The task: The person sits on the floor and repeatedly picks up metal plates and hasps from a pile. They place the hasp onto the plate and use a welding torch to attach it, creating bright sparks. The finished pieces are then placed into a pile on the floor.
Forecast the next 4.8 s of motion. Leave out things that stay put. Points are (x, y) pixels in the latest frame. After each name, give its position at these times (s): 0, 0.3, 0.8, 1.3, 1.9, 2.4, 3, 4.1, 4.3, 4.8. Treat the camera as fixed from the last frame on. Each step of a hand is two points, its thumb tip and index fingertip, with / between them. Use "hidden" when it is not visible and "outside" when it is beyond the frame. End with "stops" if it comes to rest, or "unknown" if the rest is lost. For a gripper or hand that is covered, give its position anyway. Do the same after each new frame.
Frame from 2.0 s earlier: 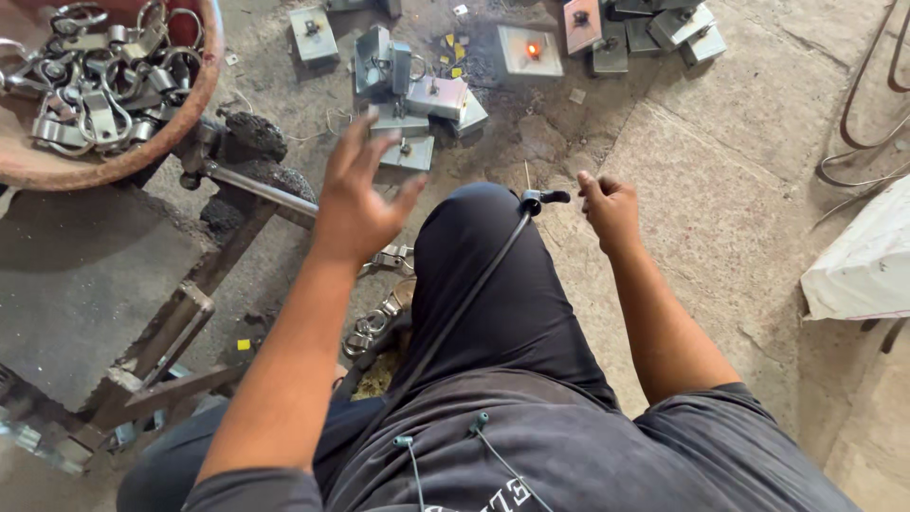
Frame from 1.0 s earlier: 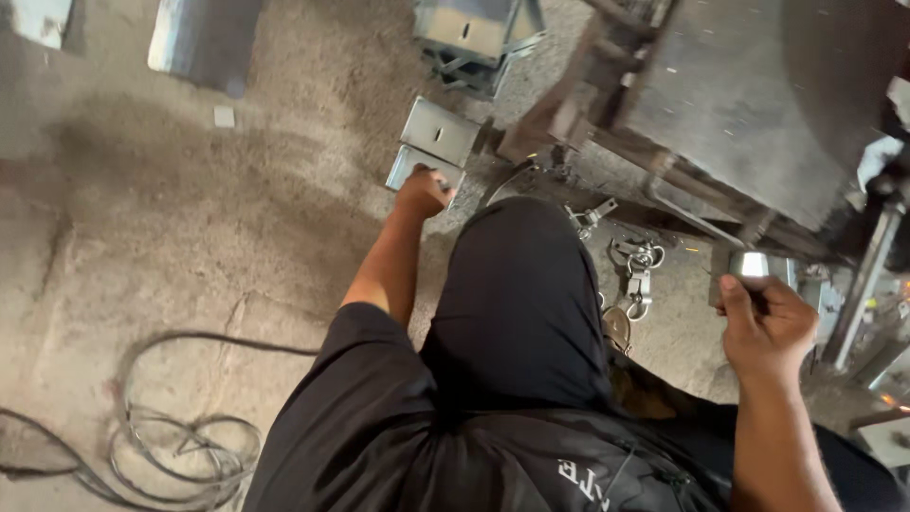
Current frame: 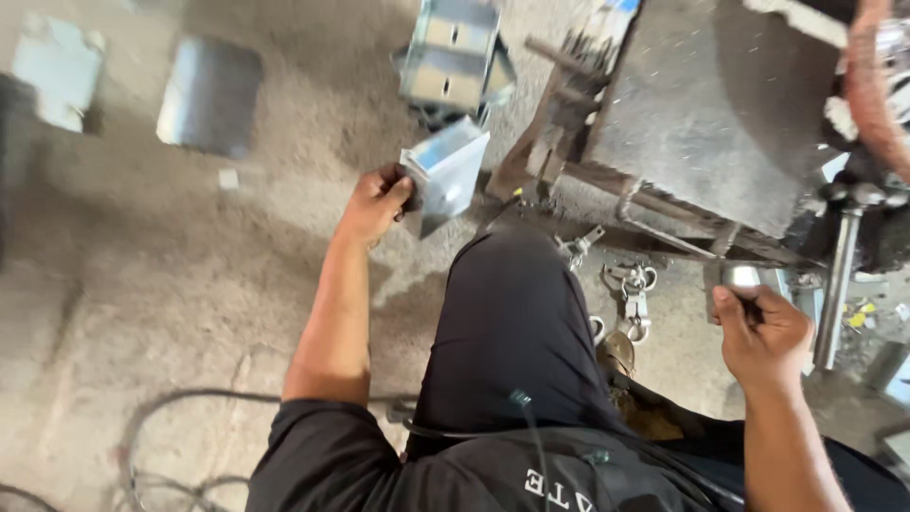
slotted rectangular metal tray plate: (446, 172) (667, 182) (705, 190) (689, 215) (689, 215) (689, 215) (689, 215) (680, 194) (703, 222) (744, 156)
metal hasp with ring: hidden hidden hidden (855, 82) outside (704, 160) (701, 153) (669, 157) (690, 186) (717, 156)
steel ball-peen hammer: (845, 263) (845, 263) (845, 263) (845, 263) (845, 263) (824, 233) outside (907, 305) (863, 289) outside
left hand: (414, 181)/(417, 183) (564, 179)/(574, 172) (651, 191)/(661, 177) (851, 108)/(825, 69) outside/(904, 137) (726, 127)/(714, 118) (728, 125)/(721, 122) (678, 129)/(671, 111) (701, 151)/(700, 132) (685, 193)/(692, 162)
right hand: (718, 290)/(719, 296) (752, 276)/(747, 279) (714, 256)/(717, 241) (715, 265)/(725, 243) (747, 264)/(749, 249) (757, 282)/(780, 254) (862, 326)/(869, 309) (776, 316)/(799, 304) (750, 304)/(775, 278) (791, 316)/(821, 299)

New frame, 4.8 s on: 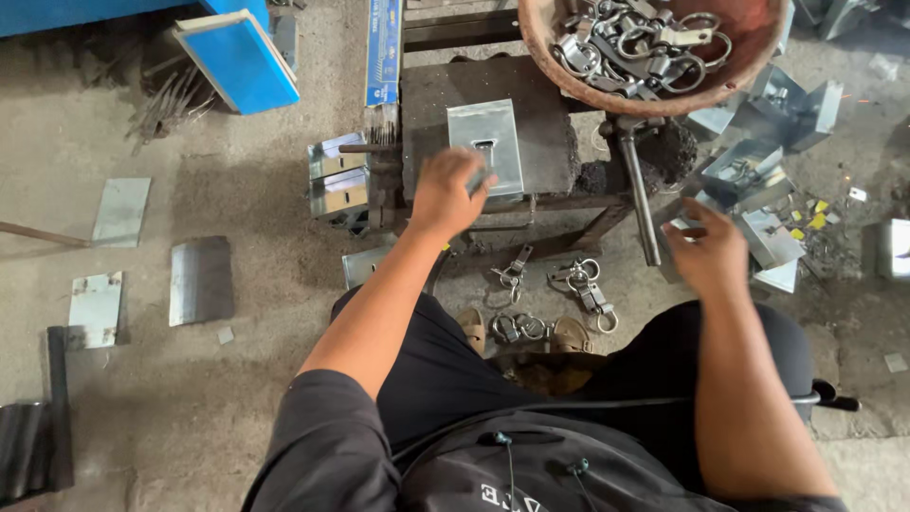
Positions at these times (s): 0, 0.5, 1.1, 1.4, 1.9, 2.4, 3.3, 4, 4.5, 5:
slotted rectangular metal tray plate: (485, 145) (498, 165) stops
black welding electrode holder with cable: (833, 397) (833, 397) (817, 270) (612, 199) (557, 198) (552, 204) (549, 208) (552, 210) (549, 205) (544, 207)
left hand: (494, 185)/(482, 164) (485, 133)/(471, 132) (492, 138)/(476, 128) (476, 141)/(470, 132) (476, 146)/(470, 140) (477, 147)/(469, 143) (472, 149)/(466, 141) (472, 150)/(464, 145) (476, 151)/(468, 145) (469, 157)/(457, 146)
right hand: (669, 230)/(689, 204) (825, 380)/(833, 391) (839, 245)/(815, 253) (639, 208)/(619, 186) (533, 237)/(564, 192) (522, 245)/(559, 197) (519, 244)/(552, 194) stops

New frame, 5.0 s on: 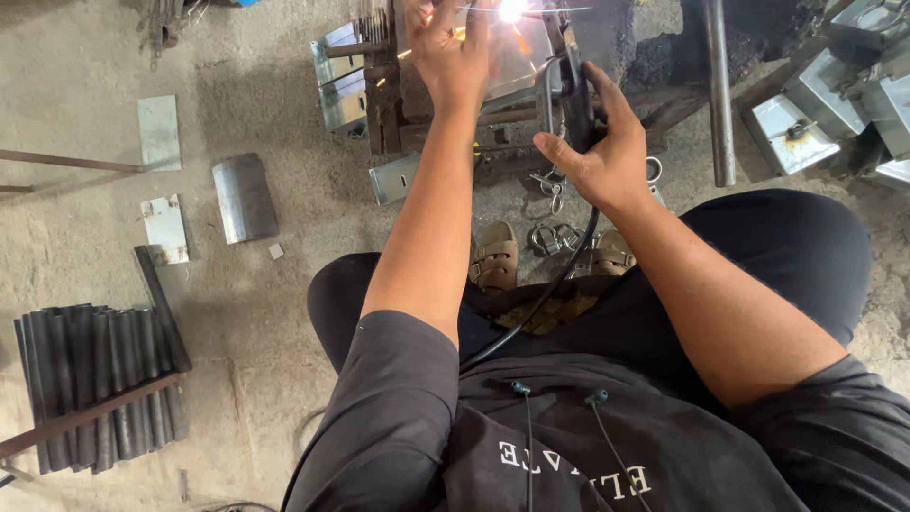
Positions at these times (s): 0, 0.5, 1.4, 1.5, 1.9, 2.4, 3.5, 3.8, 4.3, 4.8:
slotted rectangular metal tray plate: (509, 43) (494, 46) (469, 53) (458, 49) (454, 56) (479, 61) (567, 35) outside (508, 6) (514, 8)
metal hasp with ring: hidden hidden (461, 15) (422, 20) outside (465, 2) outside (556, 16) outside outside
steel ball-peen hammer: (718, 78) (718, 78) (718, 78) (718, 78) (718, 78) (718, 78) (718, 78) (718, 78) outside outside
black welding electrode holder with cable: (567, 85) (593, 88) (646, 95) (664, 97) (676, 78) (750, 100) outside stops
left hand: (479, 6)/outside (473, 8)/outside (523, 80)/(425, 63) (470, 72)/(423, 58) (405, 112)/(498, 80) (402, 111)/(506, 83) (465, 27)/(526, 24) outside outside outside
right hand: (537, 138)/(586, 63) (543, 135)/(592, 84) (627, 95)/(661, 35) (641, 93)/(672, 31) (663, 76)/(682, 23) (749, 94)/(742, 64) (649, 16)/outside (529, 38)/outside (706, 61)/(735, 6) (720, 74)/(755, 18)

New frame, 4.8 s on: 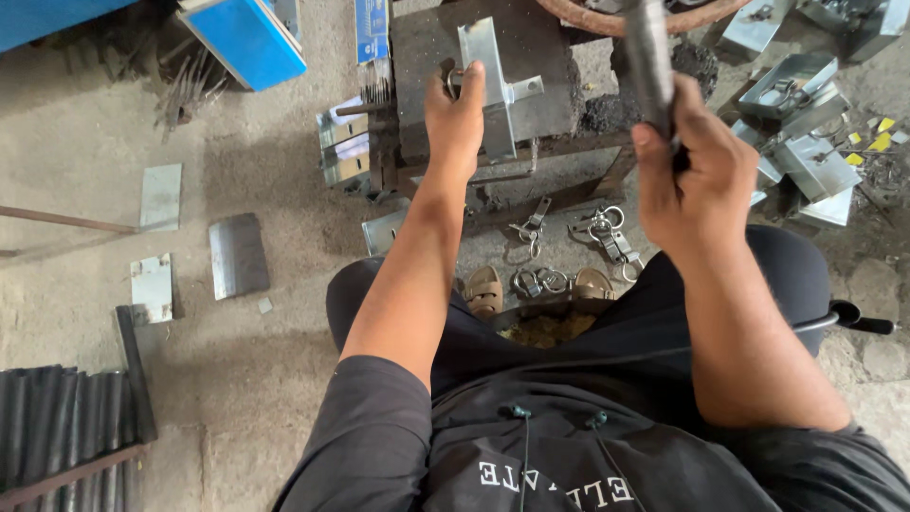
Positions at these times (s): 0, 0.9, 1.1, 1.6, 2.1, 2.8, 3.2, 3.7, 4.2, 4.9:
slotted rectangular metal tray plate: (488, 88) (482, 91) (483, 94) (521, 88) (522, 109) (541, 143) (536, 142) (531, 141) (525, 143) (500, 86)
metal hasp with ring: (520, 88) (514, 101) (514, 103) (483, 102) (502, 121) (521, 152) (519, 150) (513, 150) (506, 151) (475, 56)
steel ball-peen hammer: (650, 64) (592, 113) (631, 92) (649, 102) (705, 134) (621, 173) (592, 178) (591, 176) (650, 120) (639, 114)
left hand: (477, 66)/(463, 62) (472, 66)/(462, 74) (473, 65)/(464, 72) (475, 93)/(470, 83) (484, 119)/(470, 100) (492, 149)/(477, 121) (490, 148)/(478, 122) (486, 145)/(476, 117) (477, 148)/(470, 114) (455, 108)/(448, 104)
right hand: (640, 129)/(657, 91) (597, 167)/(610, 128) (610, 163)/(620, 126) (616, 152)/(625, 145) (668, 149)/(671, 158) (615, 188)/(618, 190) (589, 193)/(592, 200) (587, 189)/(589, 195) (648, 153)/(651, 142) (650, 158)/(665, 134)

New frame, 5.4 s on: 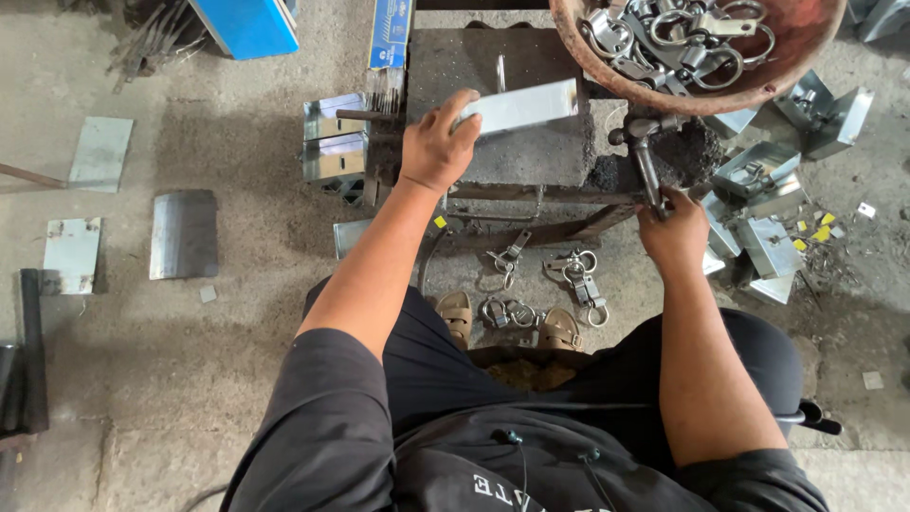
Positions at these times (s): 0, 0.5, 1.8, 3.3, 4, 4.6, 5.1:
slotted rectangular metal tray plate: (518, 108) (503, 122) (512, 123) (490, 140) (491, 141) (513, 129) (513, 129)
metal hasp with ring: (500, 74) (505, 116) (509, 119) hidden hidden (514, 123) (514, 123)
steel ball-peen hammer: (644, 165) (643, 162) (656, 189) stops
black welding electrode holder with cable: (818, 418) (818, 418) (683, 172) (575, 177) (575, 179) (643, 155) (456, 191)
left hand: (469, 125)/(472, 123) (474, 184)/(462, 171) (461, 165)/(450, 122) (448, 174)/(440, 127) (449, 178)/(441, 131) (500, 194)/(486, 170) (541, 322)/(544, 289)
right hand: (643, 207)/(663, 189) (647, 202)/(669, 185) (669, 185)/(655, 156) (540, 208)/(568, 174) (539, 211)/(566, 177) (637, 173)/(634, 142) (513, 229)/(508, 191)

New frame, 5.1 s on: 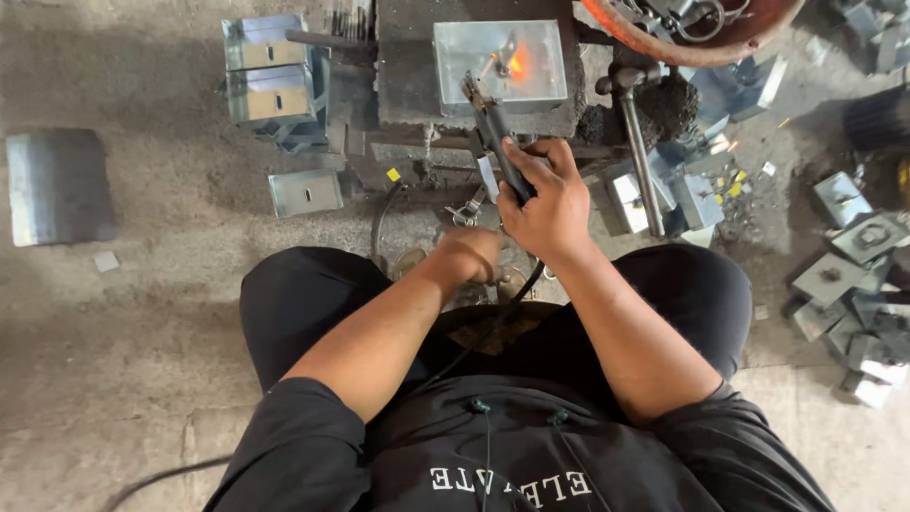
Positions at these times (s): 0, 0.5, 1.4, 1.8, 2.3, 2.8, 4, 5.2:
black welding electrode holder with cable: (496, 139) (499, 134) (504, 138) (506, 139) (509, 137) (549, 142) (563, 158) (652, 131)
left hand: (506, 282)/(506, 248) (504, 274)/(514, 252) (509, 273)/(520, 251) (509, 277)/(522, 251) (505, 272)/(516, 257) (516, 283)/(519, 253) (524, 284)/(516, 260) (526, 272)/(525, 227)
right hand: (508, 186)/(510, 144) (506, 178)/(508, 135) (513, 174)/(513, 131) (515, 175)/(517, 131) (521, 182)/(520, 144) (554, 182)/(583, 137) (562, 192)/(576, 151) (674, 147)/(644, 128)

